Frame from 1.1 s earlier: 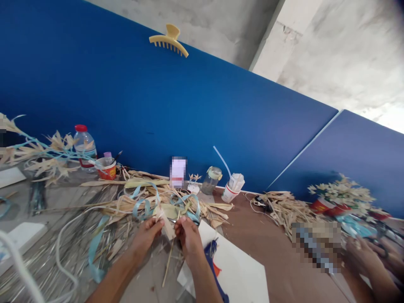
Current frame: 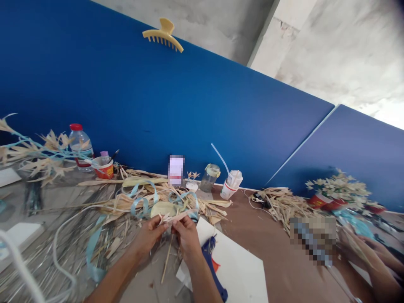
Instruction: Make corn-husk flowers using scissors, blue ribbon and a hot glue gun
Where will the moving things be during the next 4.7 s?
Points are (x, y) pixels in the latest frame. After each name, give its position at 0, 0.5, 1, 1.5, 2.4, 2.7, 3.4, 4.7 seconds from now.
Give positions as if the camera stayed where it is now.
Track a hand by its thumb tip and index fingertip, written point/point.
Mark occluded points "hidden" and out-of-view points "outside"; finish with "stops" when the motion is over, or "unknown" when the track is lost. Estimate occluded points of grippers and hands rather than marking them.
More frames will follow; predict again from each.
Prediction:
pale corn husk piece: (170, 220) (172, 219) (174, 219) (175, 218) (174, 221) (171, 220) (162, 209) (166, 223)
right hand: (173, 220)/(173, 221) (185, 229)/(183, 226) (184, 224)/(182, 216) (178, 217)/(174, 220) (172, 222)/(167, 224) (175, 220)/(174, 218) (164, 242)/(160, 240) (173, 225)/(166, 226)

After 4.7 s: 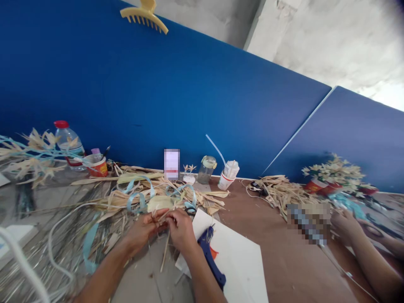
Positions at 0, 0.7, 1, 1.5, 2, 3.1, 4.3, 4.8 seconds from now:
pale corn husk piece: (163, 217) (166, 211) (167, 212) (171, 213) (173, 211) (169, 208) (176, 216) (169, 209)
black-handled scissors: (188, 210) (188, 210) (188, 210) (188, 210) (188, 210) (188, 210) (173, 223) (174, 219)
left hand: (167, 224)/(171, 212) (165, 215)/(165, 209) (166, 215)/(169, 211) (167, 218)/(171, 211) (167, 216)/(167, 217) (164, 213)/(161, 225) (169, 220)/(168, 225) unknown
right hand: (170, 218)/(163, 219) (178, 210)/(176, 206) (171, 215)/(169, 214) (174, 213)/(173, 216) (175, 211)/(175, 216) (182, 205)/(179, 212) (178, 224)/(176, 216) (182, 223)/(180, 216)

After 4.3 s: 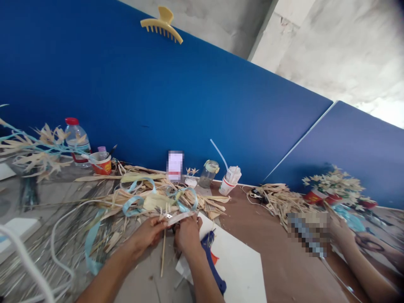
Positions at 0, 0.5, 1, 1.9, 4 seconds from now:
pale corn husk piece: (178, 218) (172, 211) (164, 202) (151, 200) (151, 203)
black-handled scissors: (175, 226) (176, 221) (172, 218) hidden hidden

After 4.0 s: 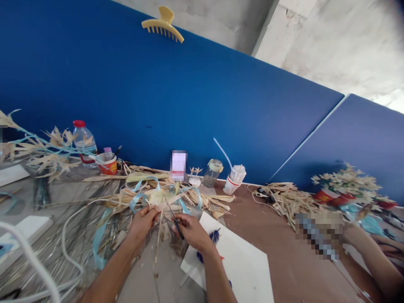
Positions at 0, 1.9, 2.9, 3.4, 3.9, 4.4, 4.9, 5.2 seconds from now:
pale corn husk piece: (156, 202) (169, 212) (169, 212) (166, 212) (165, 211) (154, 205) stops
black-handled scissors: hidden (197, 205) (179, 212) (178, 214) (177, 215) (162, 221) stops
left hand: (160, 207)/(156, 216) (171, 214)/(164, 221) (172, 212)/(167, 214) (172, 214)/(168, 216) (169, 210)/(164, 212) (158, 204)/(153, 206) stops

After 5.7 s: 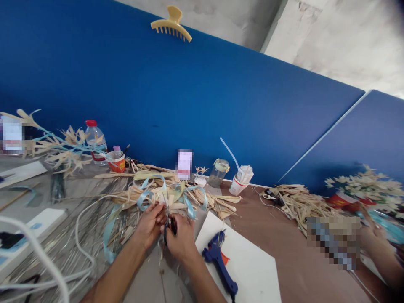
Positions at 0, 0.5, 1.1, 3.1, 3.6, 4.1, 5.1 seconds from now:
black-handled scissors: (169, 220) (168, 220) (168, 219) hidden hidden (177, 218) (182, 217)
left hand: (166, 202)/(162, 208) (167, 202)/(162, 207) (166, 202)/(161, 208) (162, 201)/(159, 206) (163, 203)/(160, 206) (164, 202)/(161, 206) (178, 212)/(174, 213)

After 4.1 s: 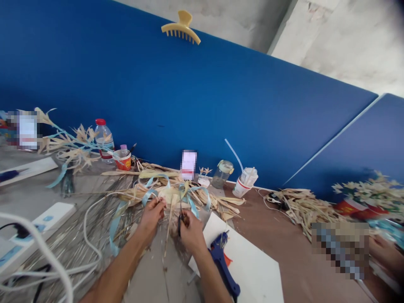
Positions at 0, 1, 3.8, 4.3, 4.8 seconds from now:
pale corn husk piece: (162, 198) (173, 205) (173, 206) (184, 209) (183, 207)
black-handled scissors: (181, 217) (185, 217) (192, 226) stops
left hand: (169, 200)/(165, 204) (182, 211)/(178, 212) (182, 210)/(178, 211) (185, 213)/(183, 208) (182, 208)/(184, 211)
right hand: (180, 220)/(177, 213) (190, 219)/(191, 204) (195, 206)/(190, 205) (187, 209)/(185, 211) (193, 206)/(191, 208)

